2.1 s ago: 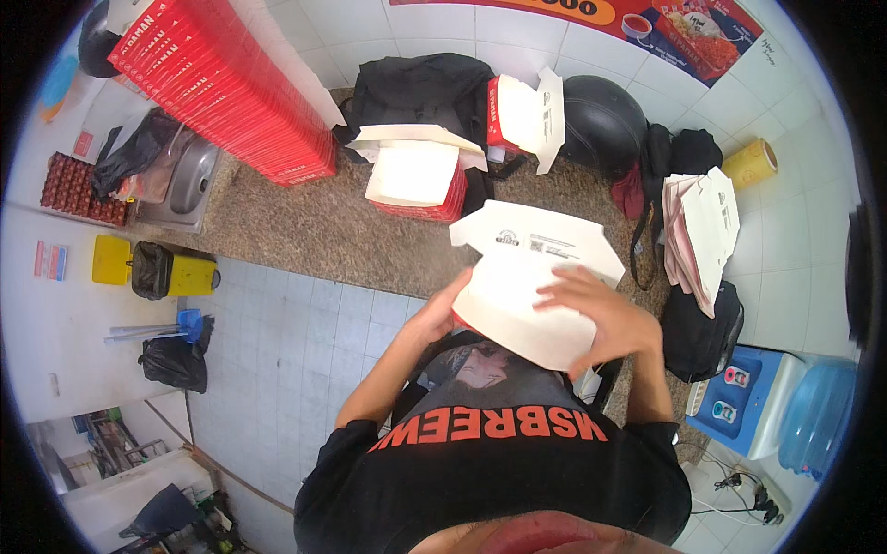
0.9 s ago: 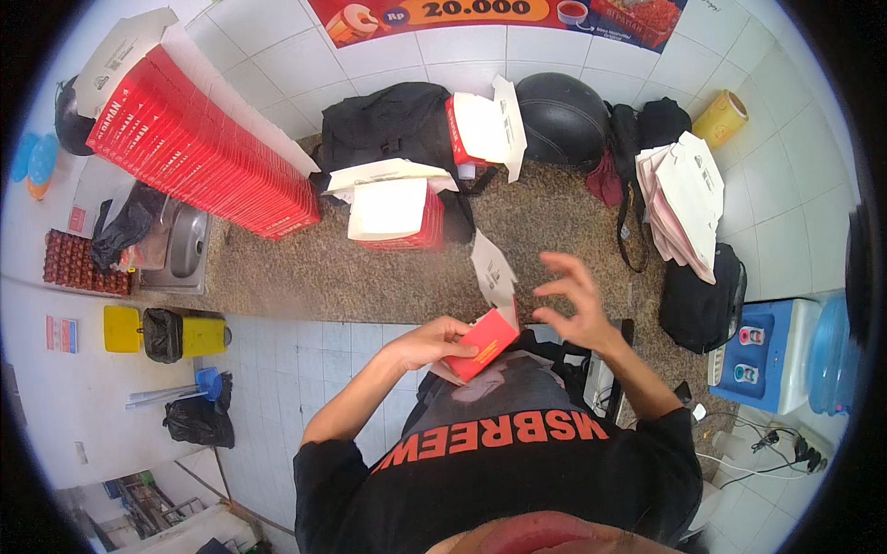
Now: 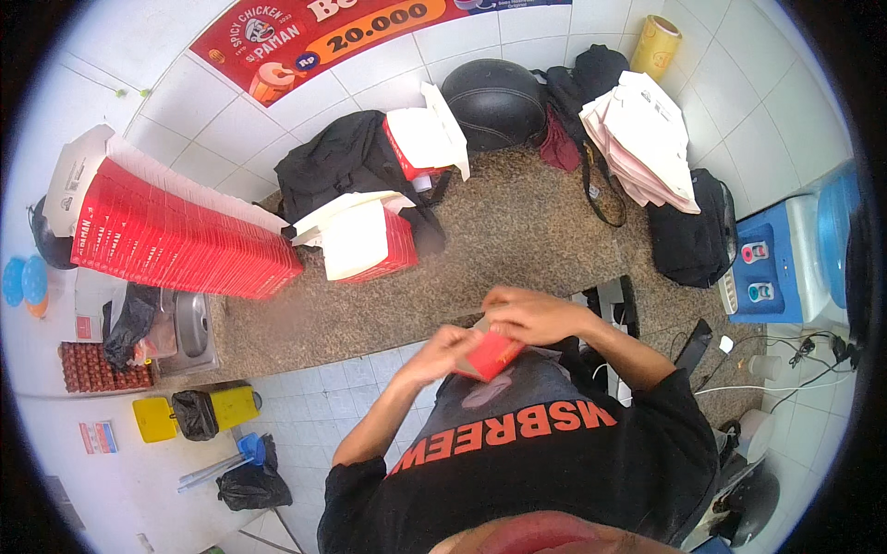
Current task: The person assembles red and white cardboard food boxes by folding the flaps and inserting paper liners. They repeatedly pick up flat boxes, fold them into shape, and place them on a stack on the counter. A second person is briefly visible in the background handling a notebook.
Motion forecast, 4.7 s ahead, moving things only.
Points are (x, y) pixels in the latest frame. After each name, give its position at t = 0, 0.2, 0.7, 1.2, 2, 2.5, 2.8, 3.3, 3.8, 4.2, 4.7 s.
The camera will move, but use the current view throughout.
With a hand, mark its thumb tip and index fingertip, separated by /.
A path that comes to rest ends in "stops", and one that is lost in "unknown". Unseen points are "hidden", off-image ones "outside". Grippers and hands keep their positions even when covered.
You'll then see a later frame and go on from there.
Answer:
red and white cardboard food box: (491, 353) (482, 297) (516, 279) (517, 285) (473, 274) (493, 335) (499, 287) (443, 143) stops
left hand: (478, 333)/(485, 344) (487, 335)/(488, 326) (515, 312)/(489, 270) (493, 297)/(468, 260) (437, 299)/(431, 277) (452, 341)/(449, 314) (443, 293)/(450, 271) (467, 315)/(475, 317) (476, 327)/(478, 324) (489, 331)/(489, 328) (509, 338)/(505, 333)
right hand: (494, 328)/(496, 322) (501, 305)/(496, 285) (519, 292)/(512, 300) (514, 285)/(526, 285) (553, 296)/(548, 270) (543, 305)/(533, 282) (539, 254)/(527, 238) (548, 175)/(548, 168) (628, 156)/(631, 146) (631, 150)/(630, 145) (630, 128)/(624, 130)

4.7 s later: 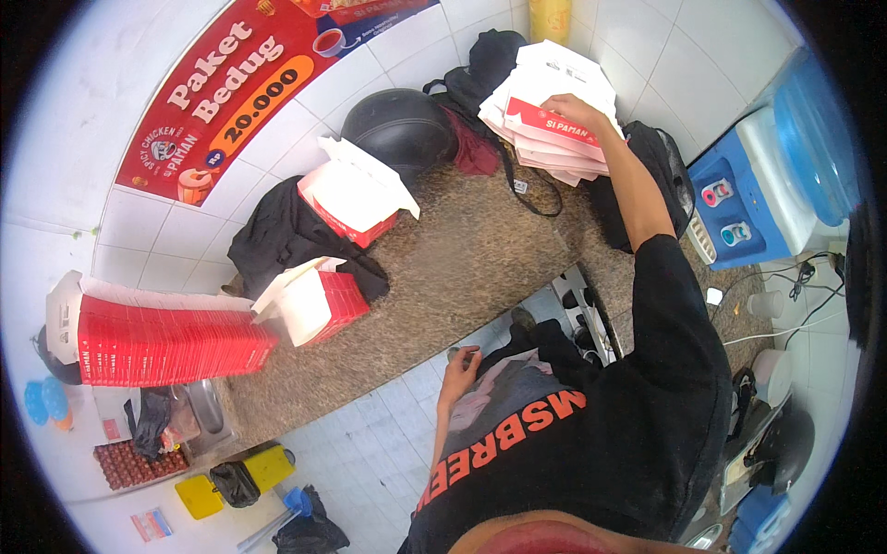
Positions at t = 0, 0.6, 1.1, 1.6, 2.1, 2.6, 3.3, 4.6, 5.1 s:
red and white cardboard food box: (557, 100) (561, 95) (460, 196) (429, 432) (423, 433) (324, 420) (363, 386) (377, 376) (369, 415)
left hand: (479, 354)/(476, 349) (497, 352)/(492, 347) (473, 338)/(442, 315) (473, 393)/(485, 395) (457, 387)/(475, 385) (372, 421)/(341, 412) (401, 410)/(361, 400) (385, 389)/(417, 377) (407, 446)/(410, 424)
right hand: (544, 106)/(541, 109) (541, 120)/(535, 115) (562, 265)/(543, 277) (480, 367)/(475, 363) (452, 367)/(465, 361) (418, 347)/(422, 347) (400, 382)/(395, 369) (463, 370)/(450, 374) (451, 394)/(444, 385)

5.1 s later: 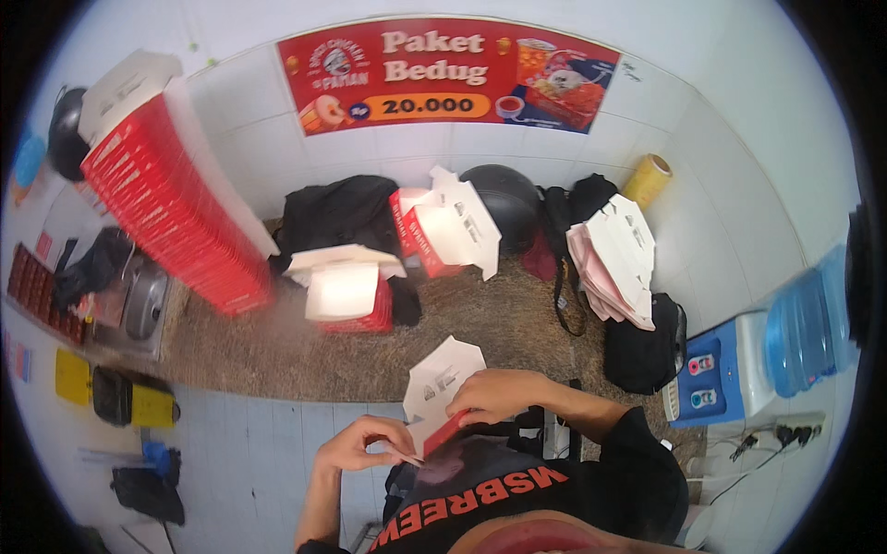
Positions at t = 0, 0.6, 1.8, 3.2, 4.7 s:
red and white cardboard food box: (441, 402) (435, 425) (415, 396) (467, 361) (440, 191)
red and white cardboard food box: (624, 252) (624, 252) (624, 252) (624, 252) (656, 221)
left hand: (397, 461)/(411, 441) (446, 442)/(452, 443) (406, 438)/(408, 431) (450, 362)/(423, 323) (532, 330)/(523, 309)
right hand: (464, 428)/(457, 419) (438, 416)/(432, 409) (422, 395)/(427, 392) (481, 344)/(490, 336) (666, 242)/(665, 239)

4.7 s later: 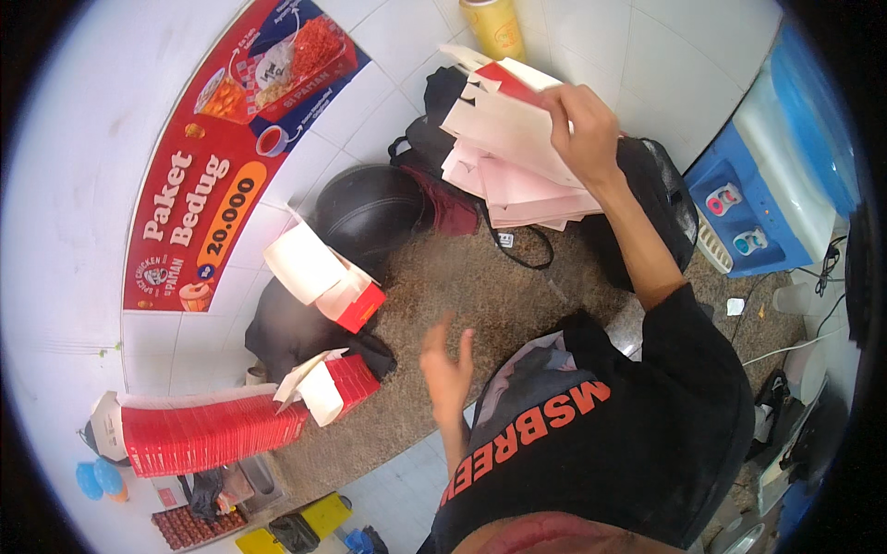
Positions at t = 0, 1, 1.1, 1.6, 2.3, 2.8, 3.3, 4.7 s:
red and white cardboard food box: (516, 86) (490, 373) (494, 377) (471, 376) (459, 292) (467, 289) (490, 290) (450, 409)
left hand: (469, 332)/(449, 314) (477, 370)/(490, 377) (476, 369)/(491, 376) (465, 385)/(453, 364) (443, 342)/(396, 327) (467, 341)/(426, 322) (493, 337)/(444, 309) (456, 438)/(442, 406)
right hand: (551, 102)/(548, 99) (482, 344)/(496, 343) (481, 360)/(494, 358) (478, 380)/(492, 358) (454, 335)/(435, 317) (456, 345)/(436, 328) (485, 292)/(468, 288) (478, 384)/(472, 385)

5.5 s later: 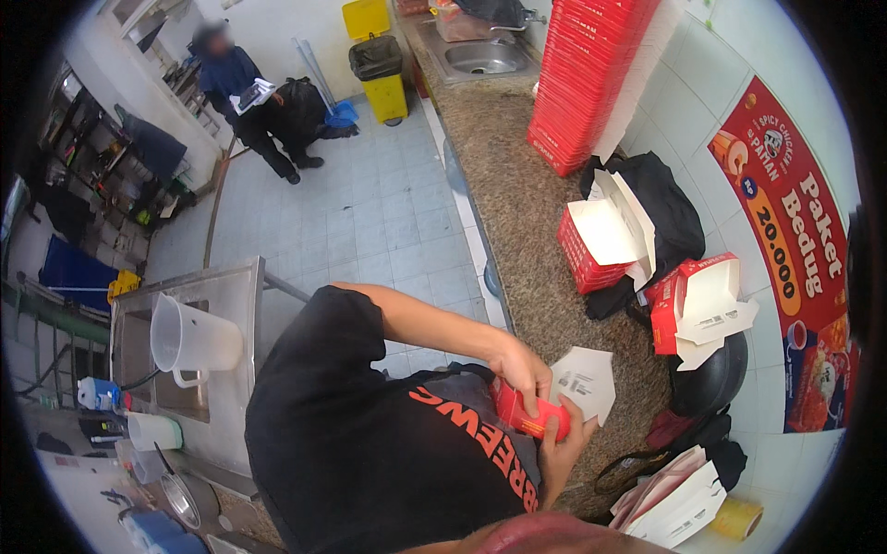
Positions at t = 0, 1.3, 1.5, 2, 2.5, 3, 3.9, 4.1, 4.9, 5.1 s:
red and white cardboard food box: (552, 404) (617, 417) (646, 431) (629, 448) (683, 429) (693, 286) stops
left hand: (535, 415)/(527, 421) (580, 452)/(595, 444) (624, 448)/(660, 412) (625, 443)/(664, 415) (611, 431)/(642, 400) (555, 412)/(582, 390) (532, 324)/(531, 325) (499, 261)/(499, 262) (494, 233)/(492, 231) (489, 227)/(485, 227)
right hand: (559, 418)/(575, 401) (587, 450)/(592, 448) (639, 447)/(638, 437) (645, 458)/(651, 460) (667, 455)/(680, 439) (672, 385)/(695, 368) (522, 380)/(528, 375) (534, 327)/(541, 329) (532, 261)/(529, 267) (535, 293)/(533, 298)

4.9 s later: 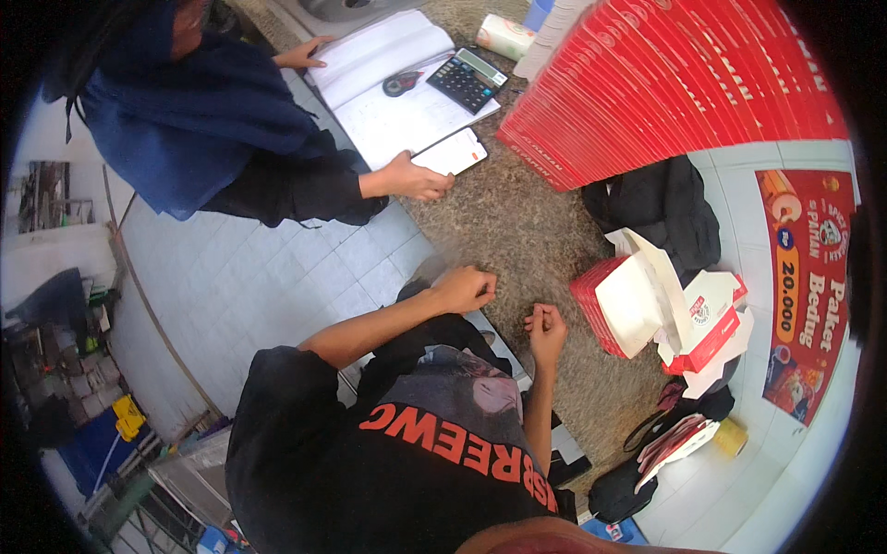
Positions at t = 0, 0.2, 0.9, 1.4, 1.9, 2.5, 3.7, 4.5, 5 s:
red and white cardboard food box: (682, 452) (682, 452) (689, 445) (717, 462) (684, 435) (613, 417) (611, 415) (626, 419) (614, 426)
left hand: (491, 297)/(486, 293) (481, 289)/(475, 287) (472, 270)/(459, 265) (532, 383)/(529, 378) (507, 372)/(508, 362) (447, 324)/(449, 311) (454, 327)/(455, 309) (454, 330)/(453, 314) (454, 332)/(455, 317)
right hand: (539, 308)/(535, 310) (549, 336)/(546, 337) (679, 440)/(682, 444) (704, 476)/(707, 473) (658, 458)/(659, 458) (584, 410)/(584, 431) (581, 414)/(582, 418) (601, 431)/(608, 431) (595, 413)/(617, 425)

